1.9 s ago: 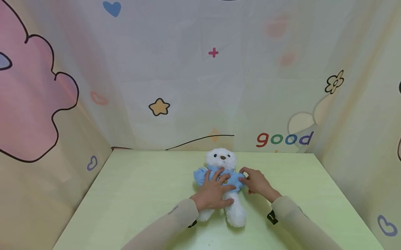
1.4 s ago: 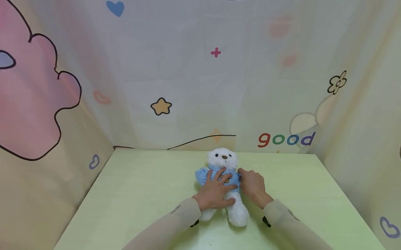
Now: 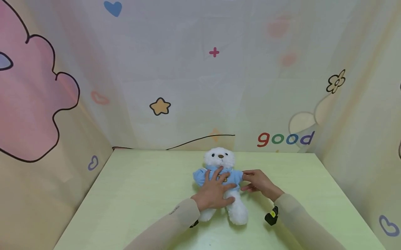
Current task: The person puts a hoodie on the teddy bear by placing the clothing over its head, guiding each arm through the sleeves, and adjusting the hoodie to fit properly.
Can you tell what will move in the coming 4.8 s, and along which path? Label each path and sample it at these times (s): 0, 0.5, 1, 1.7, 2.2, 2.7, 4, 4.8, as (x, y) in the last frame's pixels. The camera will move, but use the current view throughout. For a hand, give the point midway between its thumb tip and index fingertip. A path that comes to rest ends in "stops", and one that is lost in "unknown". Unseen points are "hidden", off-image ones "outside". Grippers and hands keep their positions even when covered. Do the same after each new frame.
right hand: (240, 172) (238, 174) (240, 170) (240, 170) (242, 168) (242, 171) (241, 169) (231, 162)

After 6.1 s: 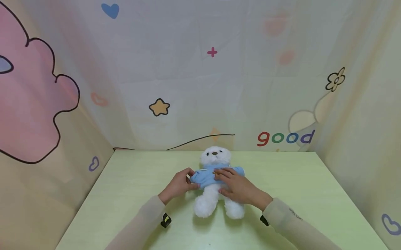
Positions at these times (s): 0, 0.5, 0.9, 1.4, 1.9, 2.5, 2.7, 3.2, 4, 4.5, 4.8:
left hand: (200, 178) (199, 175) (199, 173) (198, 177) (201, 176) (204, 179) (203, 182) (199, 176) (196, 173) (194, 169) (193, 169)

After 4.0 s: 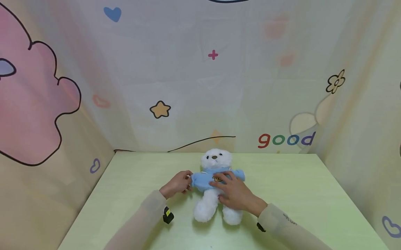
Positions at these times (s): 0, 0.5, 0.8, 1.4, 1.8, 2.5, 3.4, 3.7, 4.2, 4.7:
left hand: (197, 175) (194, 171) (194, 171) (196, 167) (200, 168) (201, 172) (199, 174) (196, 173) (194, 171) (206, 178)
right hand: (215, 185) (218, 185) (221, 185) (222, 173) (243, 166) (239, 171) (237, 173) (240, 171) (242, 170) (231, 180)

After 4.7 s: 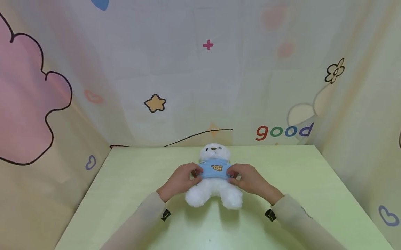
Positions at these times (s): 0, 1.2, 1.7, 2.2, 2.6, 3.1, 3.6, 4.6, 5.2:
small light blue hoodie: (215, 169) (208, 155) (213, 158) (213, 159) (213, 162) (214, 166) (214, 171) (213, 170) (213, 167)
left hand: (204, 173) (202, 158) (206, 163) (207, 166) (208, 168) (207, 177) (210, 188) (203, 167) (196, 169)
right hand: (229, 174) (218, 161) (225, 171) (223, 165) (220, 170) (221, 177) (228, 185) (226, 165) (236, 165)

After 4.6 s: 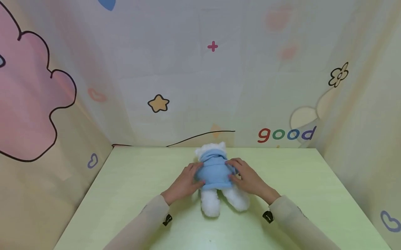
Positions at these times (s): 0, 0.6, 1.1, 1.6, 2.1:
small light blue hoodie: (215, 171) (215, 168) (217, 170) (216, 165) (216, 160)
left hand: (205, 168) (197, 170) (196, 172) (203, 165) (207, 160)
right hand: (228, 166) (238, 166) (241, 164) (229, 161) (227, 158)

